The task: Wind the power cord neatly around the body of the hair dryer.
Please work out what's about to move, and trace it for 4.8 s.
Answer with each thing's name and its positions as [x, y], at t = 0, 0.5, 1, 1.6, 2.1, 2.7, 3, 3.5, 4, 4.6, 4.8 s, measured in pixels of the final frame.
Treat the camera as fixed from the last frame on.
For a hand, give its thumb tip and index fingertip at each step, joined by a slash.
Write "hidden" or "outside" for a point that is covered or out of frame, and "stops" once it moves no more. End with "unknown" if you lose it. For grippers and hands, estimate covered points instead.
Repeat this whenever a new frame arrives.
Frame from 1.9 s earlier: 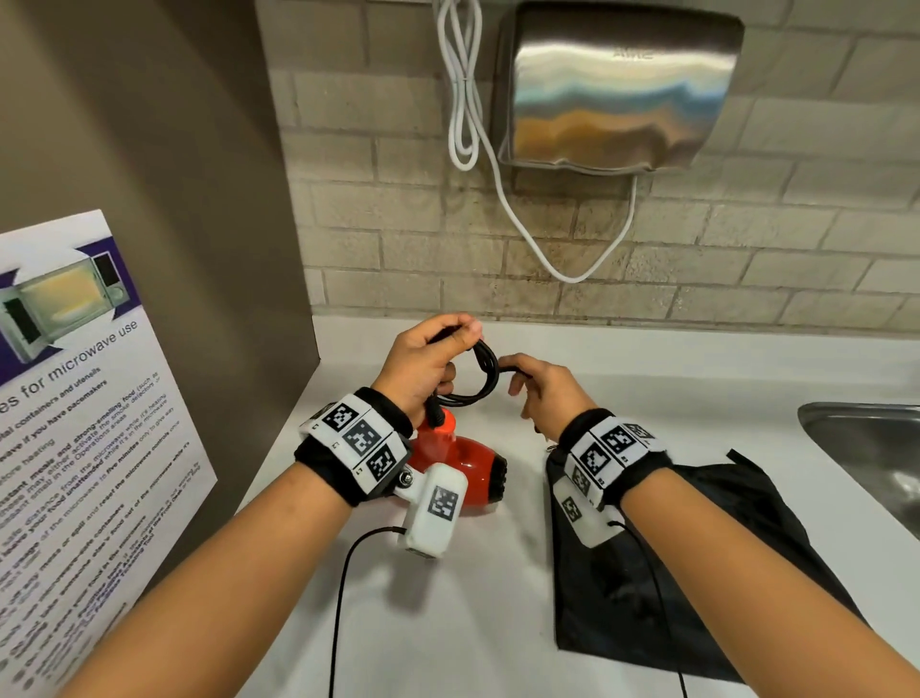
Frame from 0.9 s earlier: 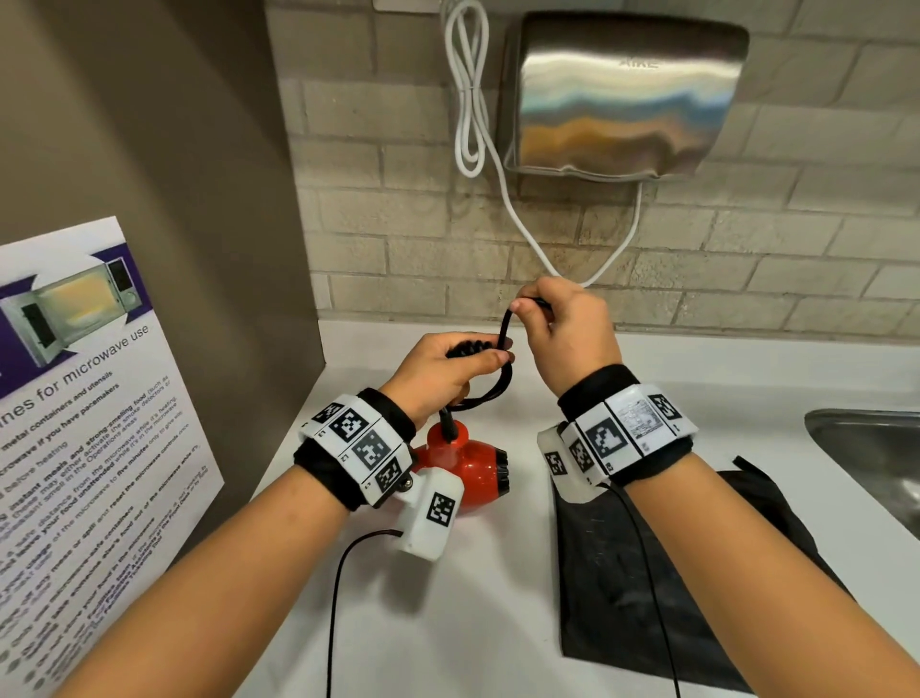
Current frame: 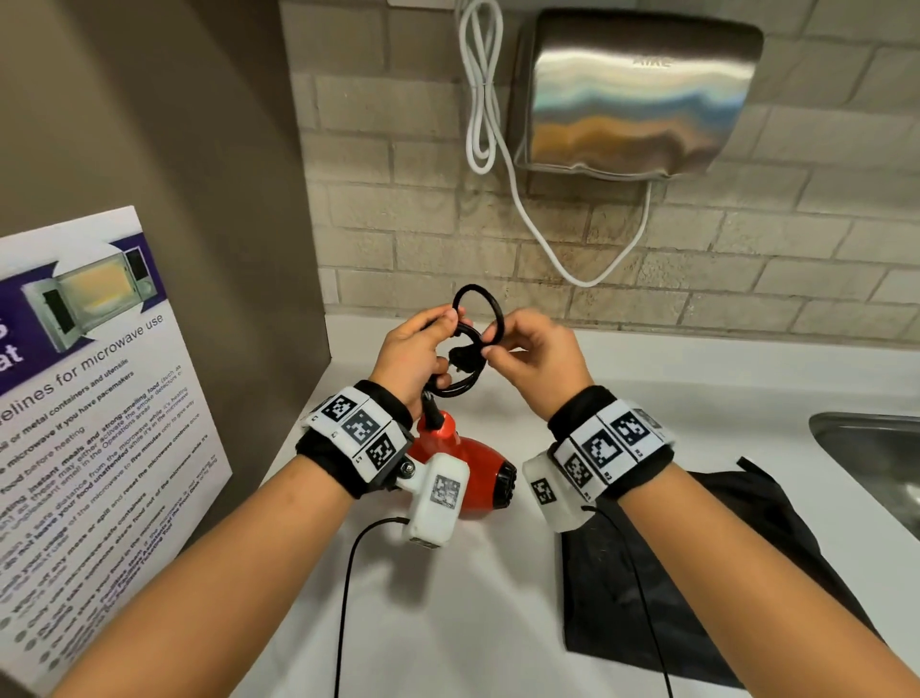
black power cord: [464, 348] [482, 366] [473, 372] [484, 369] [465, 348] [479, 352] [486, 368] [469, 357] [484, 376] [480, 364] [476, 358]
left hand: [453, 315]/[464, 309] [482, 328]/[496, 319] [476, 324]/[480, 327] [505, 346]/[509, 330] [464, 310]/[471, 305] [482, 310]/[491, 305] [494, 326]/[510, 318] [488, 347]/[486, 319] [496, 331]/[508, 329] [475, 317]/[492, 314] [471, 310]/[489, 308]
right hand: [484, 348]/[482, 346] [484, 366]/[470, 313] [514, 338]/[514, 360] [526, 284]/[523, 291] [523, 339]/[505, 333] [484, 350]/[502, 343] [489, 364]/[490, 285] [503, 356]/[510, 372] [509, 330]/[525, 348] [510, 351]/[487, 315] [488, 362]/[478, 312]

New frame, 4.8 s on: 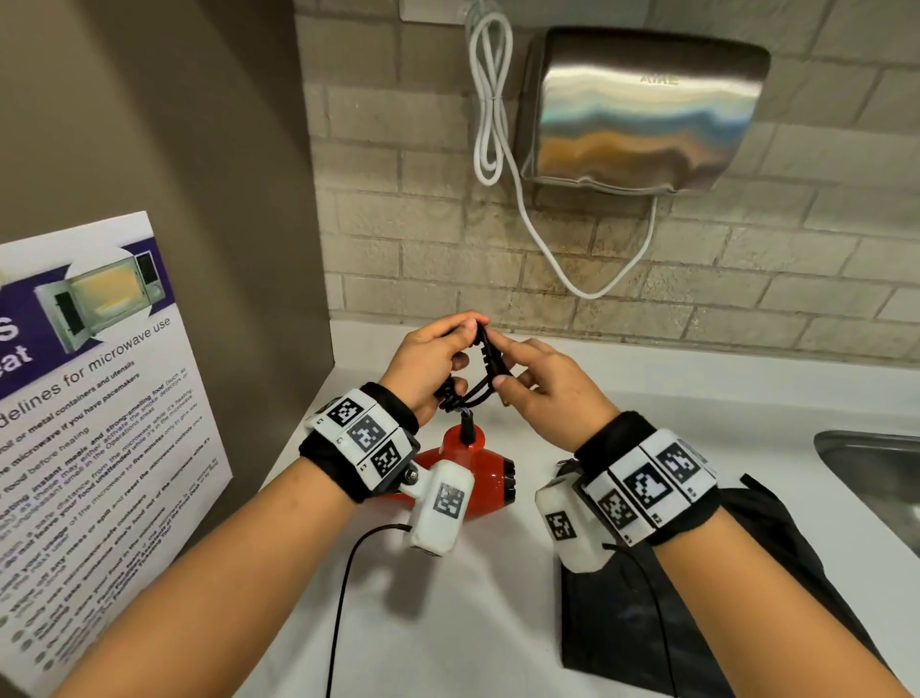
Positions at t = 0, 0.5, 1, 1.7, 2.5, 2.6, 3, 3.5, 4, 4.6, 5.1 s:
red hair dryer: [471, 468] [473, 466] [474, 470] [469, 474] [463, 470] [463, 468] [471, 460] [464, 465] [463, 475] [462, 477] [447, 481]
black power cord: [479, 368] [476, 373] [479, 372] [471, 377] [492, 396] [491, 396] [415, 413] [354, 481] [346, 519] [350, 528] [338, 521]
left hand: [474, 321]/[492, 319] [477, 318]/[500, 319] [492, 333]/[501, 319] [485, 343]/[487, 333] [508, 366]/[514, 351] [504, 362]/[511, 346] [428, 373]/[429, 358] [377, 444]/[372, 439] [382, 478]/[371, 483] [341, 529]/[340, 505] [330, 507]/[360, 485]
right hand: [491, 372]/[481, 322] [480, 372]/[482, 328] [489, 376]/[486, 326] [501, 386]/[481, 366] [467, 514]/[452, 456] [468, 508]/[457, 451] [487, 511]/[494, 431] [473, 523]/[474, 442] [470, 520]/[467, 463] [463, 524]/[468, 455] [443, 529]/[455, 454]

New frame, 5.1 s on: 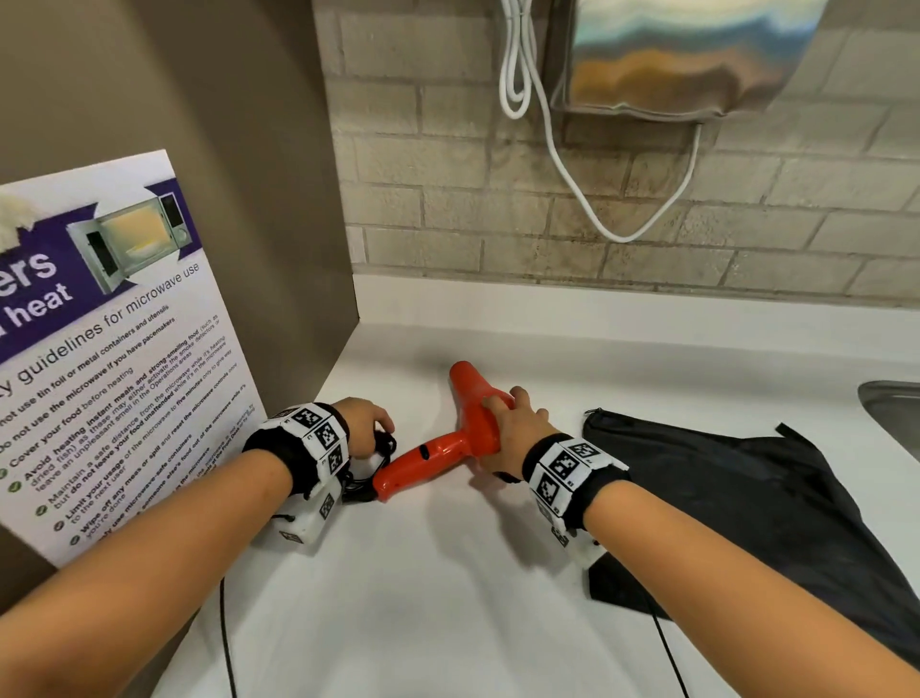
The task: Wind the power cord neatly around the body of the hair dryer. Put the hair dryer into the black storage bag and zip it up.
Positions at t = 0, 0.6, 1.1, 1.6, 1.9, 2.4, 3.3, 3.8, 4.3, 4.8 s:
red hair dryer: [476, 426] [462, 423] [490, 413] stops
black power cord: [371, 463] [406, 447] [377, 452] [348, 456] stops
black zippered storage bag: [740, 521] [740, 521] [740, 521] [735, 529] [730, 540] [718, 471] [707, 487] [676, 453] [678, 427] [641, 486]
left hand: [362, 451]/[390, 432] [394, 446]/[409, 445] [431, 426]/[425, 412] [621, 433]/[604, 414] [635, 478]/[642, 417] [680, 382]/[682, 372] [601, 400]/[583, 405] [582, 437]/[599, 422] [570, 461]/[570, 375] [522, 476]/[533, 460]
right hand: [472, 472]/[482, 401] [463, 469]/[481, 402] [500, 437]/[502, 391] [700, 435]/[696, 417] [736, 463]/[728, 454] [724, 418]/[732, 407] [735, 431]/[715, 443] [722, 428]/[678, 388] [702, 424]/[708, 412] [669, 439]/[673, 459]

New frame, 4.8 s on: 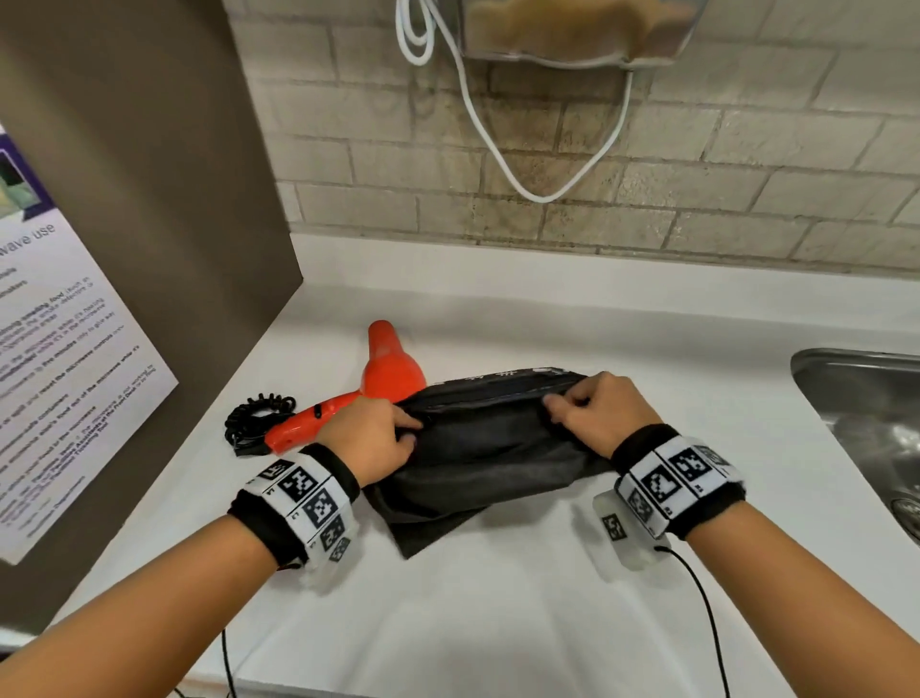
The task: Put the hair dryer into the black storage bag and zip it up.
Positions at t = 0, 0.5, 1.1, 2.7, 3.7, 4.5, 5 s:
red hair dryer: [385, 379] [385, 379] [385, 379] [424, 356] [593, 193] [447, 285] [459, 281]
black power cord: [256, 422] [256, 422] [256, 422] [282, 423] [423, 355] hidden hidden
black zippered storage bag: [486, 449] [404, 475] [368, 427] [236, 343] [399, 398] [384, 376] [383, 369]
left hand: [409, 437]/[427, 422] [329, 487]/[357, 430] [305, 448]/[337, 390] [236, 340]/[227, 329] [359, 397]/[381, 372] [340, 359]/[344, 339] [310, 302]/[335, 293]
right hand: [549, 404]/[553, 423] [491, 484]/[472, 431] [471, 420]/[444, 360] [366, 377]/[366, 377] [504, 273]/[533, 250] [463, 362]/[466, 302] [473, 361]/[475, 307]

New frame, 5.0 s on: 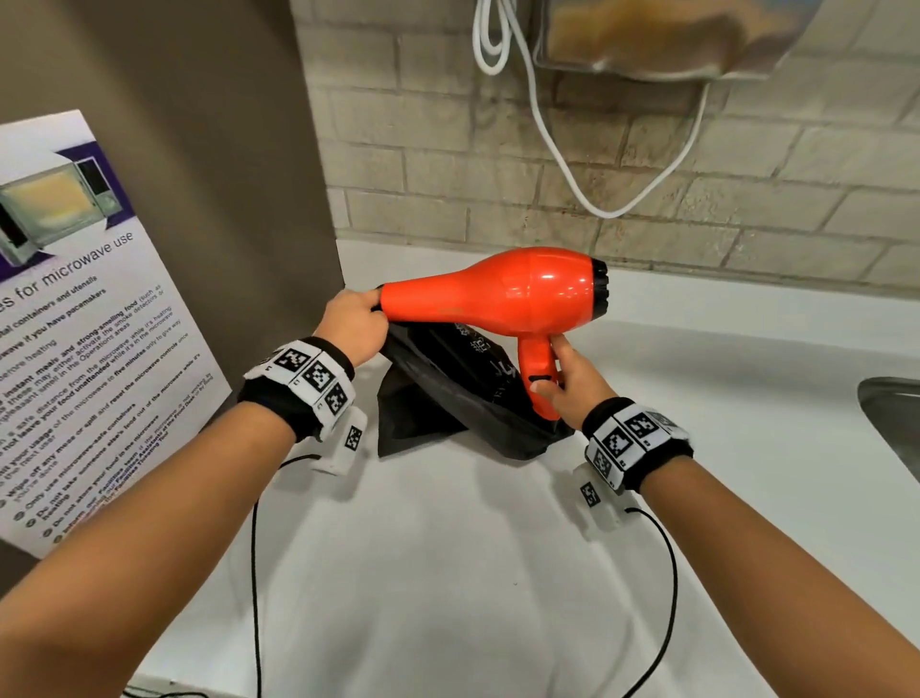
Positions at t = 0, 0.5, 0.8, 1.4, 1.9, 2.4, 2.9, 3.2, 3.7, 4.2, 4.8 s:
red hair dryer: [520, 298] [521, 303] [522, 316] [506, 330] [533, 355] [511, 358] [470, 338] [454, 330] [439, 330] [456, 317] hidden
black zippered storage bag: [453, 391] [457, 384] [463, 395] [482, 364] [501, 370] [486, 368] [465, 352] [478, 357] [482, 368] [486, 368] [491, 372]
left hand: [369, 315]/[392, 305] [381, 308]/[413, 288] [402, 313]/[420, 311] [480, 277]/[501, 257] [508, 391]/[528, 273] [468, 361]/[486, 264] [425, 349]/[430, 252] [422, 352]/[431, 256] [426, 366]/[421, 281] [405, 309]/[406, 294] [408, 313]/[399, 307]
right hand: [533, 382]/[536, 325] [535, 386]/[536, 327] [546, 394]/[540, 339] [545, 384]/[520, 334] [539, 395]/[521, 341] [556, 427]/[545, 397] [582, 380]/[591, 373] [617, 365]/[603, 336] [579, 377]/[583, 352] [613, 319]/[603, 308] [652, 341]/[601, 327]

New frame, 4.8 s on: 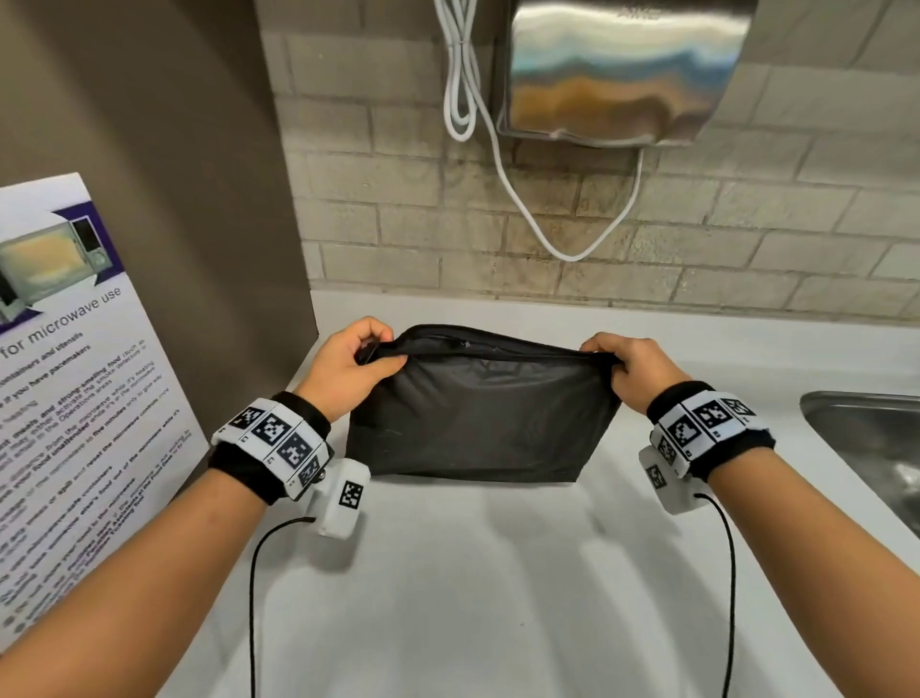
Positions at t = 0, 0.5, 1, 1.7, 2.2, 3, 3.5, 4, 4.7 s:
black zippered storage bag: [482, 407] [478, 416] [460, 418] [413, 436] [415, 438] [412, 427] [440, 425] [439, 427] [433, 401]
left hand: [398, 355]/[391, 350] [398, 345]/[396, 341] [389, 350]/[390, 337] [393, 375]/[400, 364] [418, 381]/[420, 361] [379, 352]/[380, 353] [346, 349]/[360, 339] [368, 399]/[388, 393] [305, 367]/[334, 349]
right hand: [625, 368]/[578, 358] [583, 375]/[556, 365] [534, 367]/[520, 353] [392, 392]/[409, 380] [432, 359]/[429, 382] [449, 350]/[446, 376] [598, 402]/[596, 418] [591, 396]/[571, 390] [584, 358]/[552, 373]

